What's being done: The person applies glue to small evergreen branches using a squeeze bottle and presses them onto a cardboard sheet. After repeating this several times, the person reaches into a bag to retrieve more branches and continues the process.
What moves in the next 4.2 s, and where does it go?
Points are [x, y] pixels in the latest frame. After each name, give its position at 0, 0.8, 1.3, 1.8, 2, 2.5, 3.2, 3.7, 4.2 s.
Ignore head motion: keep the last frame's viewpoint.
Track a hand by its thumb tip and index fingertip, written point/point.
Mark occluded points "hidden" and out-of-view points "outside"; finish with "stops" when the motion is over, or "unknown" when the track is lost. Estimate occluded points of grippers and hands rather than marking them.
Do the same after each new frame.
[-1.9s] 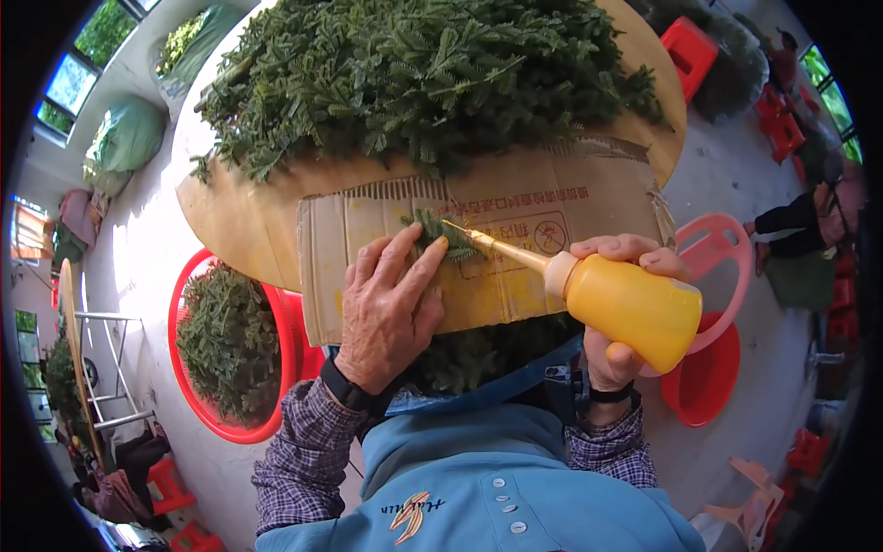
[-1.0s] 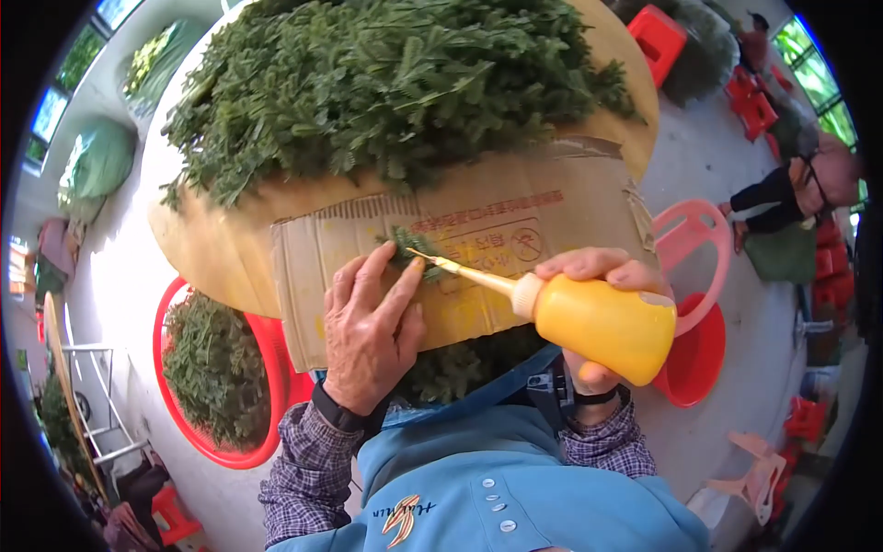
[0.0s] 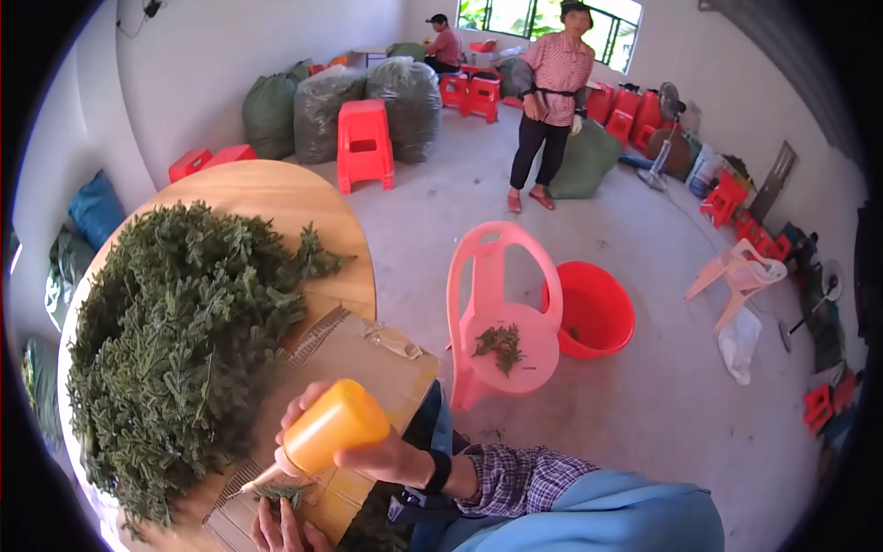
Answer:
yellow squeeze bottle: [331, 428] [355, 467] [339, 467] [358, 462] [363, 456] [382, 444] [410, 423] [396, 394] [391, 393]
small evergreen sprig: [283, 494] [276, 488] [275, 484] [278, 485] [280, 485] [280, 487] [282, 488] [321, 530] hidden
left hand: [308, 524]/[285, 499] [305, 523]/[282, 496] [305, 519]/[283, 493] [305, 521]/[283, 496] [302, 522]/[283, 496] [302, 522]/[283, 496] [302, 517]/[280, 499] [316, 548]/[304, 541] [367, 507]/[338, 487]
right hand: [336, 472]/[303, 408] [391, 513]/[343, 428] [363, 507]/[325, 430] [385, 503]/[348, 428] [393, 497]/[356, 420] [410, 484]/[375, 409] [434, 447]/[394, 387] [414, 397]/[376, 358] [408, 394]/[369, 367]

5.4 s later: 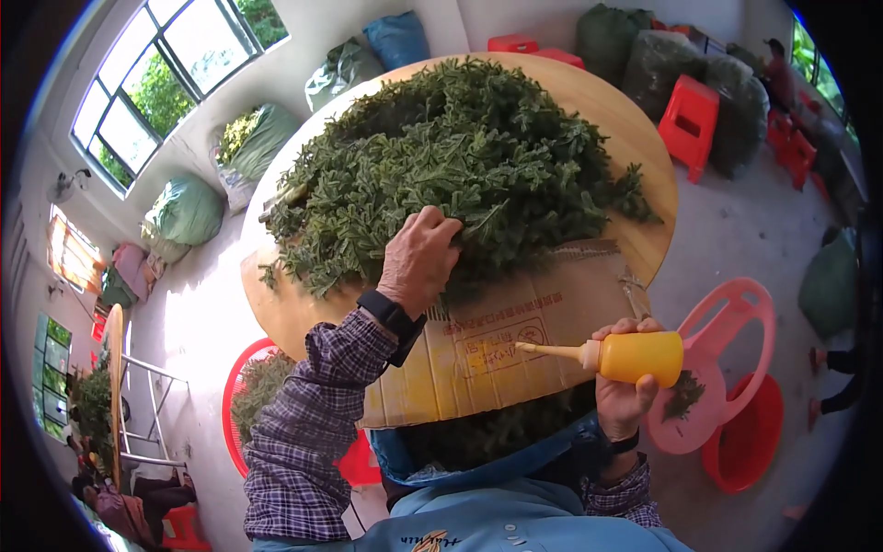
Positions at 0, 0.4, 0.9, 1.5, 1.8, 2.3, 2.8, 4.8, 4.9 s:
yellow squeeze bottle: [636, 357] [642, 365] [630, 381] [562, 391] [509, 390] [506, 393] [535, 389] [600, 376] [600, 376]
small evergreen sprig: [473, 225] [426, 255] [426, 343] [433, 341] [434, 341] [434, 342] [435, 341] hidden hidden
left hand: [456, 246]/[457, 228] [389, 269]/[401, 248] [392, 376]/[402, 345] [430, 398]/[427, 351] [432, 398]/[431, 352] [432, 398]/[433, 353] [430, 399]/[432, 354] [374, 295]/[371, 263] [372, 292]/[368, 262]
right hand: [649, 379]/[638, 322] [653, 386]/[644, 327] [645, 419]/[638, 337] [558, 443]/[576, 350] [488, 434]/[520, 354] [483, 434]/[515, 357] [516, 436]/[547, 354] [597, 411]/[612, 338] [597, 411]/[611, 338]

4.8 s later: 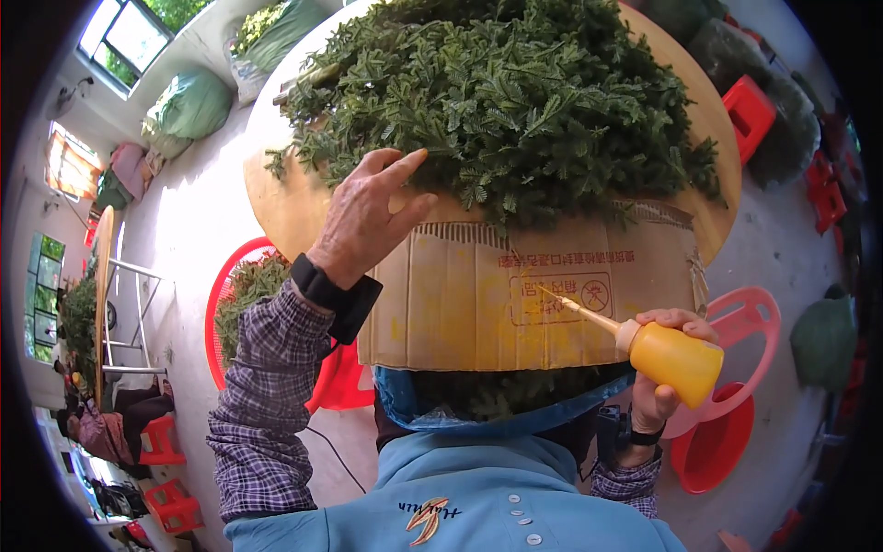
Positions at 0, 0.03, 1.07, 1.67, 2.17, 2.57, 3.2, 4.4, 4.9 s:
yellow squeeze bottle: [672, 360] [672, 359] [681, 391] [666, 380] [576, 340] [587, 343] [615, 347] [644, 362] [642, 359]
left hand: [415, 200]/[419, 160] [412, 196]/[413, 159] [404, 275]/[428, 259] [454, 336]/[451, 287] stops
right hand: [665, 399]/[688, 320] [665, 399]/[687, 320] [669, 444]/[704, 352] [636, 447]/[694, 343] [543, 395]/[596, 297] [558, 401]/[604, 300] [591, 402]/[633, 306] [622, 418]/[664, 323] [619, 413]/[661, 324]

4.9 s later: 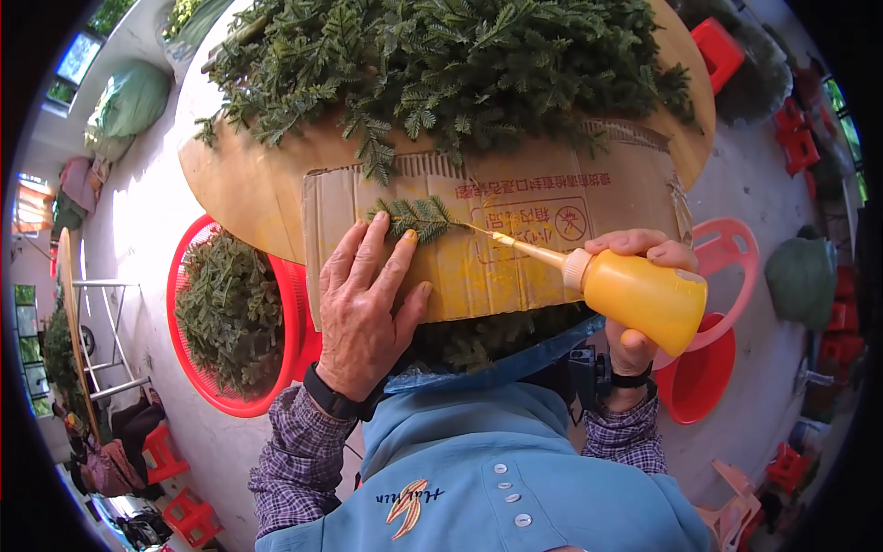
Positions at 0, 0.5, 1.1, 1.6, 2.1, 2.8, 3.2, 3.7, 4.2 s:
yellow squeeze bottle: [639, 297] [663, 277] [664, 281] [692, 318] [636, 371] [567, 333] [579, 346] [580, 391] [544, 411]
small evergreen sprig: hidden hidden [308, 139] [421, 229] [442, 233] [443, 232] [443, 230] [446, 230] [449, 225]
left hand: [415, 289]/[410, 238] [415, 312]/[426, 272] [316, 206]/[305, 156] [417, 290]/[419, 251] [444, 291]/[441, 242] stops
right hand: [620, 361]/[656, 254] [671, 311]/[672, 231] [672, 315]/[672, 234] [686, 379]/[718, 265] [592, 453]/[665, 327] [518, 387]/[589, 285] [525, 398]/[599, 301] [522, 432]/[604, 351] [487, 443]/[563, 389]

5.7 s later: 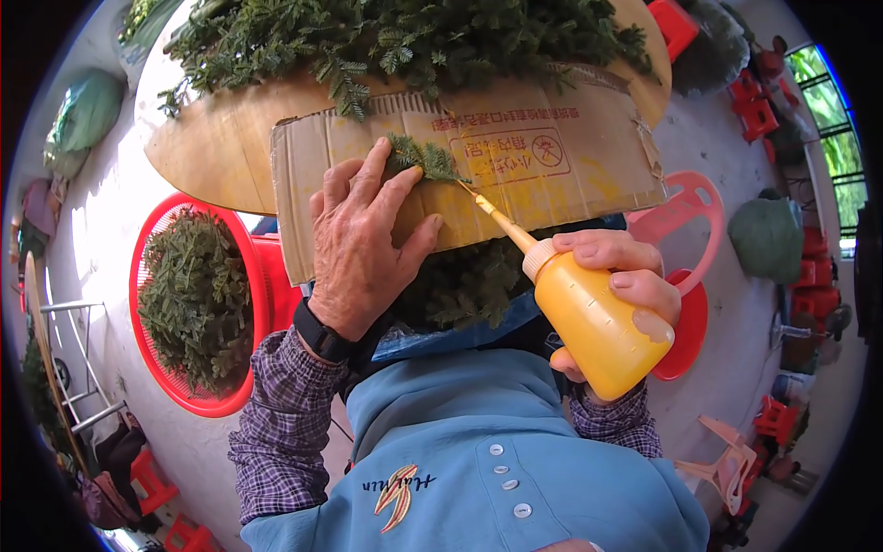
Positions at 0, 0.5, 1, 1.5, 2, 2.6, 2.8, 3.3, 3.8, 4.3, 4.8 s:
yellow squeeze bottle: [597, 319] [667, 303] [697, 311] [628, 213] [618, 201] [617, 192] [613, 185] [626, 196] [647, 176] [646, 174] [643, 186]
small evergreen sprig: [422, 159] [429, 220] [455, 287] hidden hidden hidden hidden hidden hidden hidden hidden
small evergreen sprig: [349, 92] [349, 92] [349, 92] [349, 92] [349, 92] [349, 92] [349, 92] [349, 92] [349, 92] [349, 92] [337, 78]
left hand: [424, 222]/[413, 172] [419, 264]/[416, 219] [432, 315]/[436, 285] [400, 281]/[399, 254] [420, 290]/[422, 265] [429, 288]/[434, 241] [455, 301]/[461, 260] [437, 290]/[441, 256] [454, 289]/[471, 244] [452, 238]/[459, 252] [341, 91]/[328, 72]
right hand: [542, 373]/[620, 284] [625, 353]/[693, 264] [666, 370]/[717, 278] [628, 243]/[630, 182] [600, 222]/[611, 165] [603, 216]/[608, 156] [598, 208]/[604, 150] [626, 227]/[624, 164] [667, 195]/[645, 135] [673, 190]/[644, 130] [664, 206]/[639, 145]

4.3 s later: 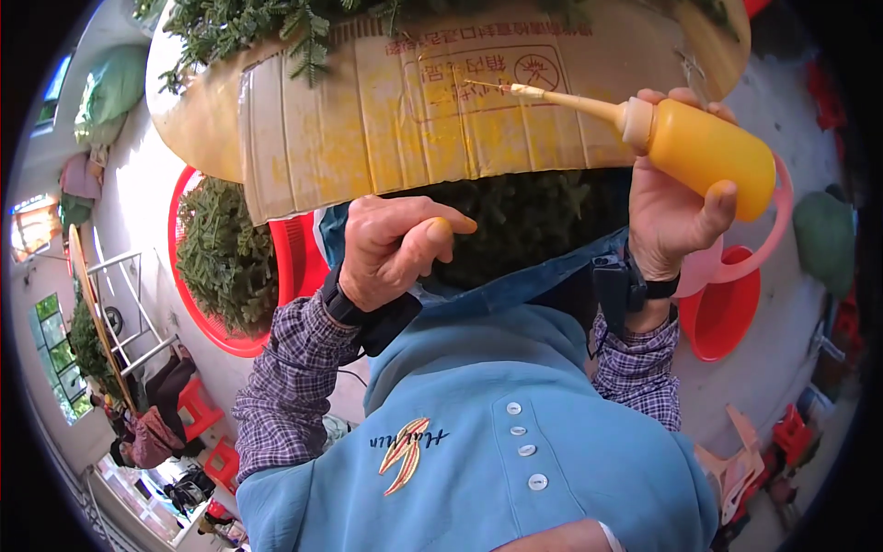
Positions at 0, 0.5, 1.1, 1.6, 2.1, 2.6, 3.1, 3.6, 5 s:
yellow squeeze bottle: [705, 155] [699, 171] [705, 170] [714, 197] [589, 146] [549, 120] [593, 150] [638, 170] [705, 183]
small evergreen sprig: [308, 52] [310, 35] [366, 115] [383, 73] [390, 67] [393, 68] [395, 69] [398, 70] hidden
left hand: [444, 213]/[463, 221] [315, 52]/[302, 32] [326, 127]/[353, 92] [346, 148]/[360, 88] [379, 143]/[385, 85] unknown
right hand: [737, 190]/[709, 93] [721, 209]/[702, 112] [728, 214]/[707, 115] [724, 277]/[727, 127] [529, 248]/[619, 70] [493, 212]/[573, 50] [543, 239]/[622, 84] [591, 271]/[666, 112] [708, 244]/[722, 127]

